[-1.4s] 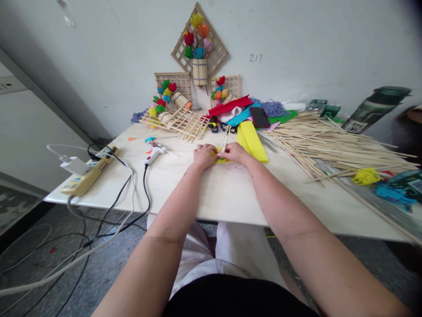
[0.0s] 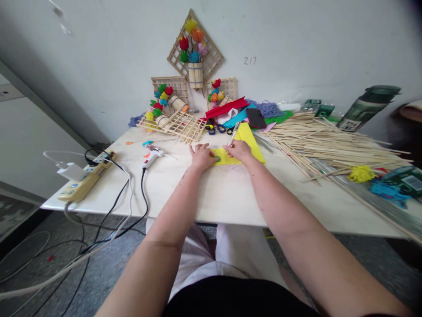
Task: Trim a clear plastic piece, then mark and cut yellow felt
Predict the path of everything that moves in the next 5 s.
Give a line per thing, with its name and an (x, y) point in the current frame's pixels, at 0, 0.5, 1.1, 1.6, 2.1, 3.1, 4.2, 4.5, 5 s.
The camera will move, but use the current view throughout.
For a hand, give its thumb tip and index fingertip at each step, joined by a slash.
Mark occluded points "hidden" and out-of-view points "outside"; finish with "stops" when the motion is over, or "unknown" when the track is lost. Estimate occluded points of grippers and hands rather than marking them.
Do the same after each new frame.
white pen: (234, 136) (226, 140) (228, 148) (226, 151) (222, 153) (224, 149) (230, 146) (228, 147) (222, 151)
small green petal template: (217, 158) (207, 156) (218, 151) (221, 151) (218, 153) (218, 149) (227, 148) (224, 145) (219, 152)
left hand: (219, 159)/(214, 158) (206, 156)/(202, 156) (217, 152)/(214, 154) (213, 154)/(209, 148) (199, 156)/(202, 147) (223, 159)/(214, 146) (225, 159)/(214, 146) (225, 159)/(213, 145) (221, 159)/(214, 151)
right hand: (224, 146)/(227, 149) (217, 149)/(220, 151) (221, 149)/(219, 144) (224, 149)/(223, 144) (221, 151)/(221, 147) (222, 148)/(222, 143) (231, 147)/(230, 142) (226, 145)/(226, 140) (225, 151)/(222, 147)

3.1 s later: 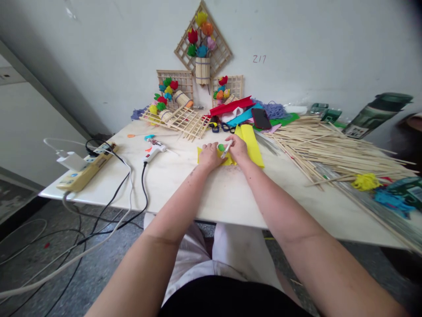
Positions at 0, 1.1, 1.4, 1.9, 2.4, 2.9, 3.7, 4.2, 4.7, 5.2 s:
white pen: (228, 148) (234, 146) (232, 146) (225, 150) (225, 150) (229, 149) (235, 144) (242, 140) (238, 142) (238, 142)
small green petal template: (221, 148) (230, 147) (227, 144) (222, 151) stops
left hand: (225, 158)/(218, 144) (228, 158)/(217, 145) (227, 158)/(216, 143) (223, 158)/(217, 150) (221, 156)/(217, 151) (221, 155)/(220, 153) (221, 154)/(220, 154) (222, 156)/(220, 155) (222, 157)/(222, 155) (222, 157)/(223, 157)
right hand: (226, 147)/(226, 142) (235, 146)/(234, 141) (230, 144)/(230, 138) (228, 150)/(225, 146) (228, 151)/(225, 146) (228, 143)/(227, 143) (228, 141)/(227, 142) (231, 135)/(228, 139) (225, 145)/(224, 145) (224, 145)/(223, 147)

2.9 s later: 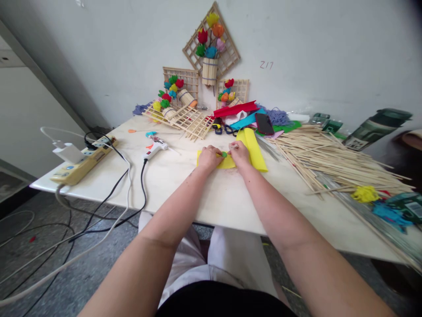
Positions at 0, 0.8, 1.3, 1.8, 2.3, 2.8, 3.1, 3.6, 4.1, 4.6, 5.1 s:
white pen: (231, 151) (238, 147) (245, 143) (241, 146) (241, 145) (240, 141) (236, 139) (233, 140) stops
right hand: (230, 146)/(230, 145) (231, 143)/(229, 145) (234, 138)/(231, 141) (227, 147)/(226, 147) (227, 147)/(226, 149) (225, 146)/(226, 150) (222, 146)/(226, 150) stops

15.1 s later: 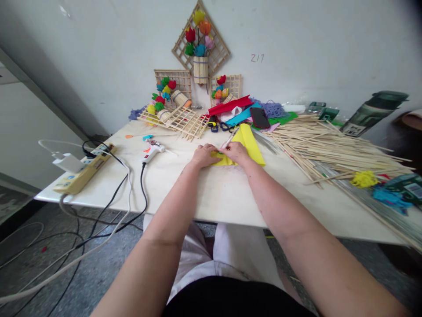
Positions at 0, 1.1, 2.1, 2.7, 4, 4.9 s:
white pen: (230, 138) (236, 137) (238, 136) (238, 135) (237, 136) (232, 136)

